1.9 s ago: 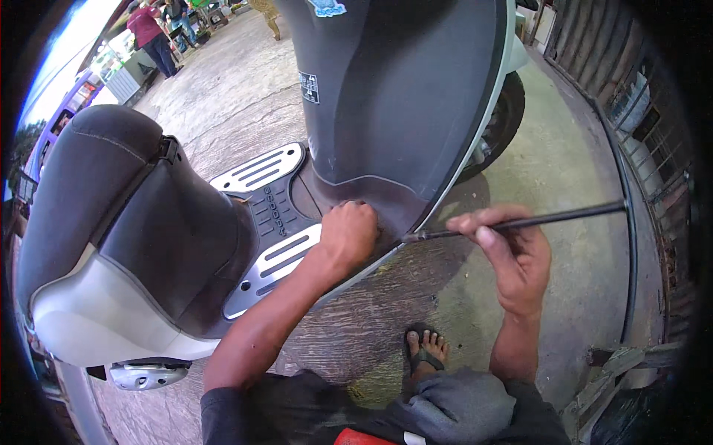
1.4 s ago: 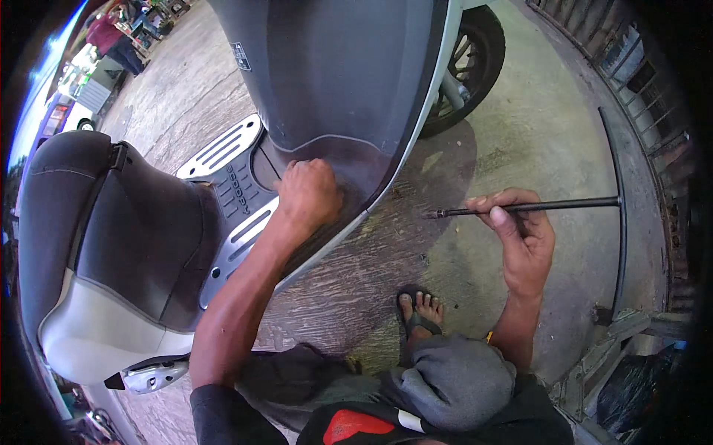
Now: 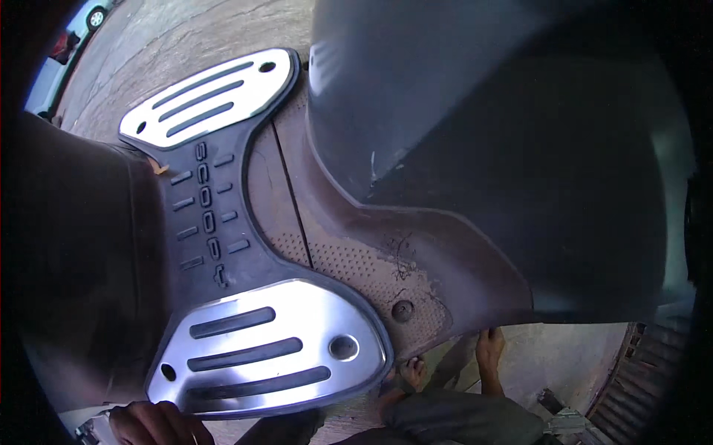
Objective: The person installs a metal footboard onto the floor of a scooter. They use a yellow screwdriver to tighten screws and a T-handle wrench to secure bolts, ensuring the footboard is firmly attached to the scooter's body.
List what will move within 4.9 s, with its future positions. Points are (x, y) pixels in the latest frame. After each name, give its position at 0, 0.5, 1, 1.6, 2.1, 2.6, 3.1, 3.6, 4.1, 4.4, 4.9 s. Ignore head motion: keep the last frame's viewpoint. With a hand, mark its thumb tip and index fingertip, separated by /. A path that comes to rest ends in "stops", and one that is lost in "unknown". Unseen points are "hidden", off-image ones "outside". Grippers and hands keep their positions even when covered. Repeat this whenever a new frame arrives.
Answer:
black T-handle socket wrench: (492, 319) (485, 328) (479, 336) (470, 357) stops
black and silver metal footboard: (207, 214) (207, 214) (207, 214) (207, 214) (207, 214) (207, 214) (207, 214) (207, 214) (207, 214) (207, 214) (228, 203)
right hand: (487, 324)/(485, 324) (477, 328)/(483, 321) (475, 328)/(484, 319) (431, 317)/(441, 312) (435, 311)/(430, 301) (435, 315)/(427, 302) (430, 331)/(429, 310) (434, 331)/(424, 302) (540, 341)/(563, 305) (437, 378)/(442, 361) (424, 329)/(424, 356)

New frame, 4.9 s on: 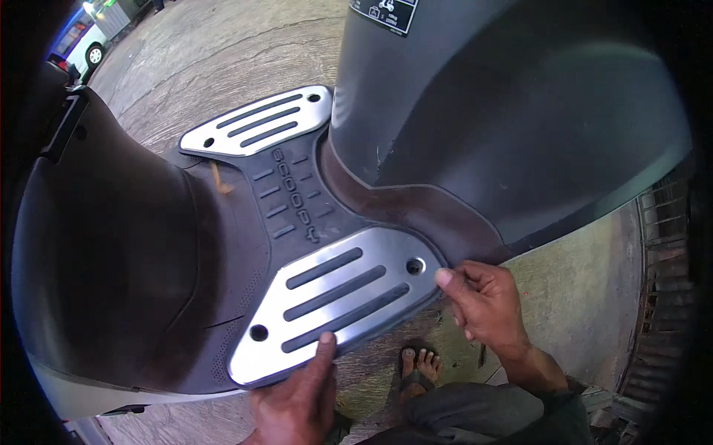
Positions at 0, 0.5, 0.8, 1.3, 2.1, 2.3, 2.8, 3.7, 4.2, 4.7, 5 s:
black T-handle socket wrench: (482, 354) (482, 354) (482, 354) (482, 354) (482, 354) (482, 354) (482, 354) (483, 293) (633, 368) hidden (633, 257)
black and silver metal footboard: (292, 196) (303, 193) stops
left hand: (325, 376)/(326, 337) (315, 375)/(323, 340) (311, 372)/(294, 343) (400, 392)/(356, 301) (361, 349)/(370, 308) (359, 346)/(366, 308) (357, 346)/(367, 308) (397, 296)/(402, 259) (397, 274)/(396, 241) unknown
right hand: (442, 274)/(447, 302) (436, 279)/(465, 297) (362, 213)/(376, 251) (410, 366)/(385, 351) (447, 264)/(438, 249) (441, 265)/(431, 253) (434, 269)/(434, 261) (484, 293)/(494, 290) (649, 358)/(647, 327) (613, 97)/(558, 101) (564, 95)/(510, 108)

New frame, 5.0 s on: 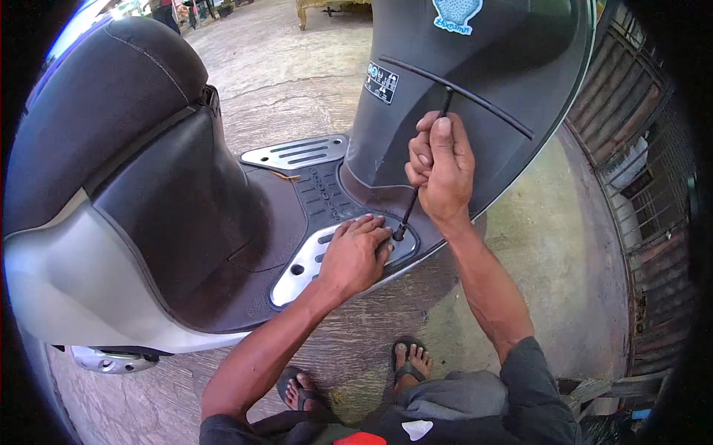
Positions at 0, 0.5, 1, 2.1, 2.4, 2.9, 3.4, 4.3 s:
black T-handle socket wrench: (430, 145) (442, 166) (442, 163) (429, 163) (426, 172) (431, 156) (420, 156) (430, 155)
left hand: (387, 248)/(386, 229) (430, 220)/(426, 209) (422, 205)/(426, 192) (418, 206)/(412, 213) (401, 222)/(401, 220) (406, 224)/(408, 228) (400, 224)/(402, 225) unknown
right hand: (442, 119)/(421, 131) (430, 168)/(430, 164) (439, 161)/(435, 155) (427, 169)/(428, 161) (419, 168)/(424, 156) (416, 171)/(420, 165) (420, 169)/(422, 159) (407, 179)/(413, 166)

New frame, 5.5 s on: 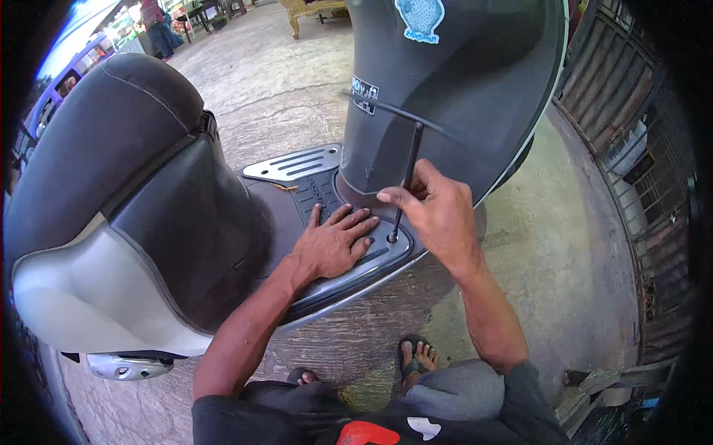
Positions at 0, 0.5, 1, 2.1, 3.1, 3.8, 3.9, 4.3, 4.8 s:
black T-handle socket wrench: (410, 167) (415, 170) (431, 187) (439, 181) (449, 182) (437, 175) (438, 174) (428, 183) (440, 172)
left hand: (367, 242)/(371, 219) (365, 242)/(371, 219) (385, 238)/(400, 226) (391, 267)/(398, 229) (401, 249)/(402, 218) (398, 235)/(401, 231) (400, 234)/(401, 231) (400, 237)/(395, 234) (405, 237)/(403, 231)
right hand: (394, 191)/(406, 182) (395, 191)/(410, 191) (407, 201)/(418, 195) (409, 203)/(413, 197) (410, 202)/(424, 200) (419, 196)/(421, 181) (418, 192)/(419, 179) (410, 193)/(416, 181) (434, 232)/(435, 213)

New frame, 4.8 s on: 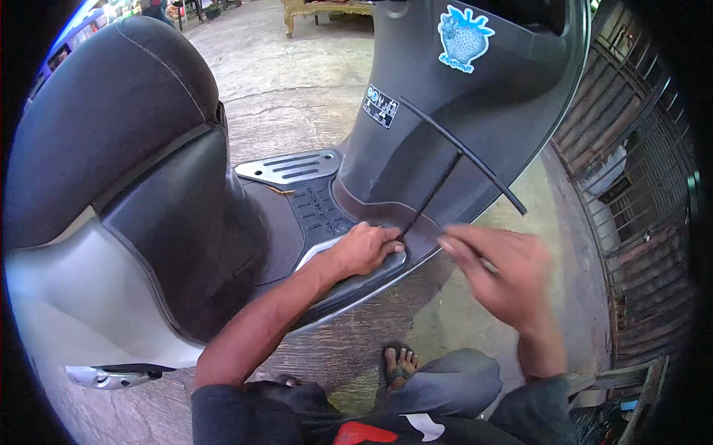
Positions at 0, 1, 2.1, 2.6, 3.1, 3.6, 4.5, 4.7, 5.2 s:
black T-handle socket wrench: (437, 187) (439, 199) (443, 195) (422, 196) (453, 157) (441, 95) (384, 107) (391, 117) (343, 194)
left hand: (399, 247)/(396, 242) (399, 249)/(394, 245) (404, 251)/(404, 249) (394, 251)/(395, 248) (396, 243)/(389, 245) (395, 169)/(388, 169) (341, 163)/(345, 163) (349, 190)/(353, 184) (322, 270)/(325, 259)
right hand: (449, 247)/(452, 230) (463, 116)/(463, 120) (468, 161)/(476, 141) (472, 161)/(461, 138) (416, 317)/(424, 306) (410, 333)/(412, 324) (335, 256)/(320, 223) (406, 147)/(407, 97) (308, 193)/(310, 189)

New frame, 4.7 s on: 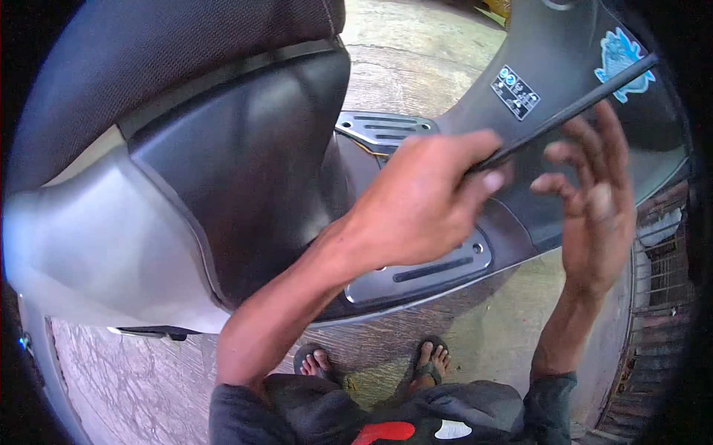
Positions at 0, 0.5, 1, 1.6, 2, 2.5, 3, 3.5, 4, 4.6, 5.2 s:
black T-handle socket wrench: (557, 119) (483, 184) (455, 186) (460, 185) (454, 179) (455, 181) (447, 178) (445, 175) (458, 177) (462, 187) (472, 193)
left hand: (491, 182)/(492, 176) (418, 259)/(422, 246) (410, 264)/(411, 253) (409, 250)/(406, 246) (404, 245)/(401, 244) (415, 251)/(407, 244) (410, 251)/(398, 243) (409, 247)/(403, 241) (413, 247)/(405, 246) (408, 251)/(400, 251) (404, 253)/(405, 255)
right hand: (578, 164)/(579, 107) (469, 176)/(462, 170) (444, 218)/(443, 196) (441, 206)/(444, 186) (444, 203)/(444, 184) (429, 205)/(434, 189) (422, 198)/(426, 180) (581, 227)/(600, 183) (503, 93)/(484, 54) (552, 129)/(495, 118) (549, 144)/(504, 117)

